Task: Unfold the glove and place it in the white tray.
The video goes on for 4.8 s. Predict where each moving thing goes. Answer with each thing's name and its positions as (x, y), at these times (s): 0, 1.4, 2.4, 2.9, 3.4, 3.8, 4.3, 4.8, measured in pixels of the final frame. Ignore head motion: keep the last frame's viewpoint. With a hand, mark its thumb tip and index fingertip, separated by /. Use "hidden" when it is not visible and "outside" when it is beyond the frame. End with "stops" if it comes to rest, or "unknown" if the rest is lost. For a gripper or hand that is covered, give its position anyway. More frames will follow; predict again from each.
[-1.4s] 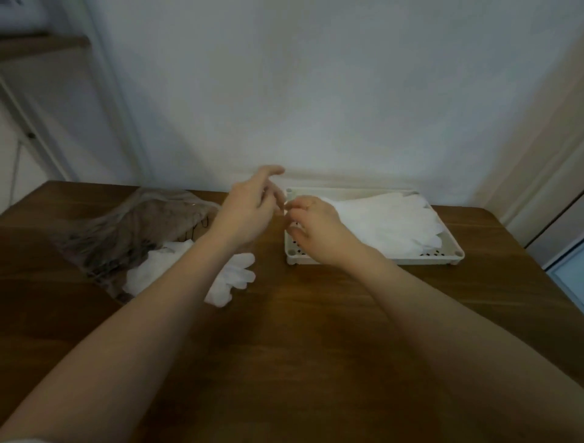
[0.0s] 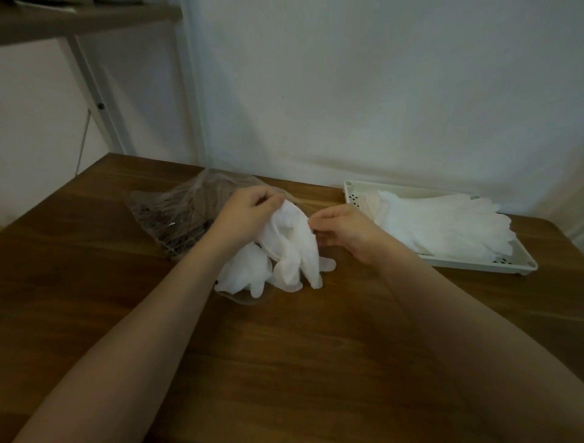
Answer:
white disposable glove: (294, 237) (361, 216) (430, 226) (470, 230) (502, 225) (523, 214) (485, 216) (499, 185)
left hand: (282, 194)/(285, 208) (361, 206)/(351, 196) (407, 174)/(400, 187) (438, 183)/(433, 184) (469, 192)/(467, 186) (474, 174)/(473, 175) (438, 176)/(434, 177) (411, 169)/(431, 170)
right hand: (307, 222)/(300, 225) (362, 180)/(349, 185) (420, 240)/(412, 241) (459, 248)/(422, 234) (513, 207)/(461, 218) (551, 231)/(520, 231) (453, 197)/(442, 194) (509, 187)/(484, 186)

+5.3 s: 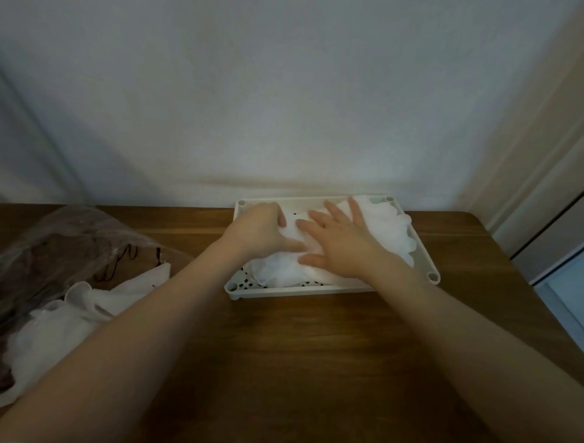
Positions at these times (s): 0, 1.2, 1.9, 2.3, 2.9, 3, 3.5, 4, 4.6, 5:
white disposable glove: (315, 239) (303, 254) (303, 254) (303, 254) (303, 254) (303, 254) hidden hidden hidden hidden
white disposable glove: (117, 296) (119, 323) (112, 281) (96, 307) (231, 271) (263, 261) (349, 229) (330, 235) (317, 242) (314, 243)
left hand: (306, 242)/(285, 226) (145, 218)/(167, 196) (121, 238)/(128, 254) (144, 241)/(169, 243) (211, 233)/(235, 218) (236, 216)/(251, 216) (295, 209)/(297, 199) (274, 210)/(271, 198) (256, 221)/(264, 210) (278, 243)/(259, 205)
right hand: (295, 253)/(295, 213) (128, 312)/(145, 286) (174, 228)/(182, 249) (155, 247)/(147, 239) (257, 225)/(255, 229) (289, 224)/(285, 228) (366, 200)/(372, 211) (363, 210)/(366, 209) (327, 256)/(341, 211) (320, 263)/(343, 201)

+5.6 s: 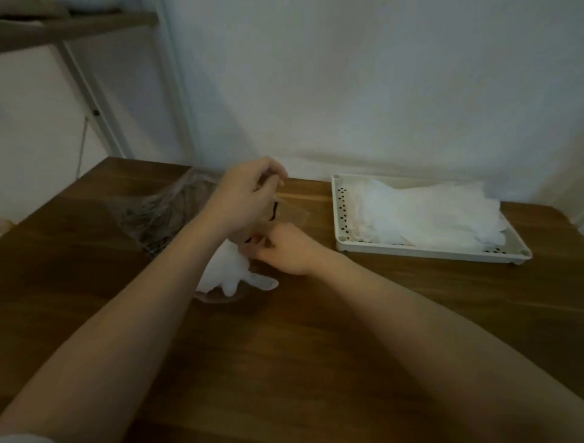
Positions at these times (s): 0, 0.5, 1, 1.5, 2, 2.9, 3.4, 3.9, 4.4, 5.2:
white disposable glove: hidden (271, 219) (290, 200) (309, 191) (329, 187) (355, 224) (403, 218) (452, 207) (482, 185) (442, 205)
white disposable glove: hidden (295, 243) (297, 240) (277, 243) (283, 262) (284, 258) stops
clear plastic packaging bag: (182, 215) (199, 208) stops
left hand: (275, 172)/(286, 175) (270, 219)/(272, 213) (293, 217)/(289, 187) (264, 180)/(264, 165) (270, 235)/(286, 217) (326, 164)/(345, 171) (337, 159)/(323, 181) (422, 158)/(397, 171) (402, 144)/(398, 164) (374, 181)/(363, 180)
right hand: (239, 248)/(246, 243) (296, 213)/(293, 208) (313, 192)/(299, 192) (343, 187)/(326, 187) (363, 164)/(340, 173) (359, 163)/(322, 190) (396, 148)/(385, 160) (413, 122)/(405, 147) (484, 195)/(441, 187) (402, 221)/(402, 191)

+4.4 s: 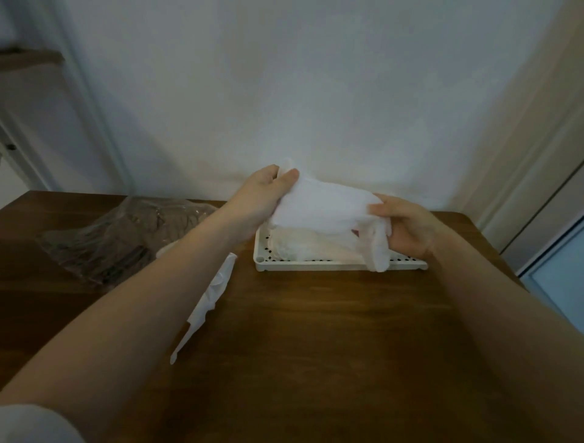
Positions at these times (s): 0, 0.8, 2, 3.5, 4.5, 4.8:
white disposable glove: (330, 208) (334, 224) (379, 212) stops
white disposable glove: (212, 294) (212, 294) (193, 289) (251, 238) (282, 235) (292, 246)
left hand: (296, 169)/(296, 187) (294, 201)/(287, 201) (218, 202)/(227, 205) (250, 193)/(253, 214) (257, 192)/(260, 208) (286, 212)/(273, 232)
right hand: (362, 212)/(341, 205) (321, 237)/(324, 208) (219, 259)/(216, 254) (272, 180)/(280, 188) (288, 212)/(291, 222) (284, 223)/(302, 241)

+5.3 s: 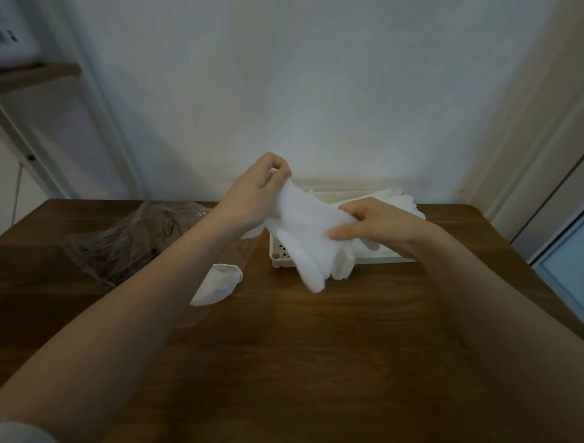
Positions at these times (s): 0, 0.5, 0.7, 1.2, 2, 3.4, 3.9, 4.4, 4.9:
white disposable glove: (310, 228) (358, 202) (362, 198) (346, 218) (344, 219) (385, 214) stops
white disposable glove: (216, 284) (216, 284) (216, 284) (216, 284) (216, 284) (202, 277) (241, 251) (257, 251) (262, 230)
left hand: (286, 166)/(290, 177) (319, 187)/(314, 201) (332, 203)/(326, 190) (314, 211)/(320, 187) (346, 227)/(333, 203) (222, 210)/(240, 213) (253, 220)/(249, 228) (261, 189)/(261, 206) (224, 177)/(226, 188)
right hand: (326, 235)/(325, 235) (383, 177)/(384, 180) (373, 188)/(385, 162) (352, 221)/(348, 210) (333, 243)/(336, 206) (225, 262)/(227, 260) (279, 186)/(279, 195) (286, 187)/(277, 202) (291, 207)/(287, 212)

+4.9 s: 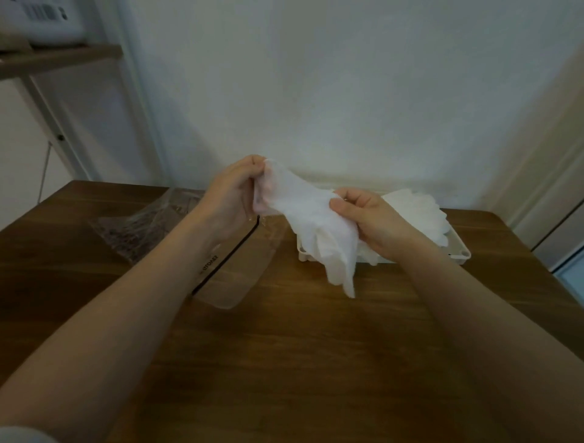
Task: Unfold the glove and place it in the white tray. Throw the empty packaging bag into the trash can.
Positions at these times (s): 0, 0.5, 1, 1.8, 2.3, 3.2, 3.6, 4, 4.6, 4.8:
white disposable glove: (315, 219) (357, 233) (395, 211) (390, 210) (384, 217) (380, 211) (396, 217) stops
clear plastic packaging bag: (169, 233) (169, 233) (169, 233) (169, 233) (169, 233) (169, 233) (167, 240) (229, 234) (315, 181) (323, 204)
left hand: (265, 167)/(271, 178) (350, 200)/(344, 217) (357, 202)/(351, 196) (356, 200)/(352, 194) (325, 223)/(327, 203) (351, 231)/(329, 193) (264, 237)/(217, 198) (265, 233)/(274, 238) (311, 177)/(291, 150) (310, 182)/(326, 184)
right hand: (328, 201)/(324, 206) (334, 196)/(323, 195) (393, 203)/(403, 210) (370, 193)/(369, 172) (376, 251)/(382, 203) (377, 235)/(394, 200) (304, 221)/(303, 205) (277, 252)/(278, 191) (321, 210)/(317, 186) (347, 200)/(313, 195)

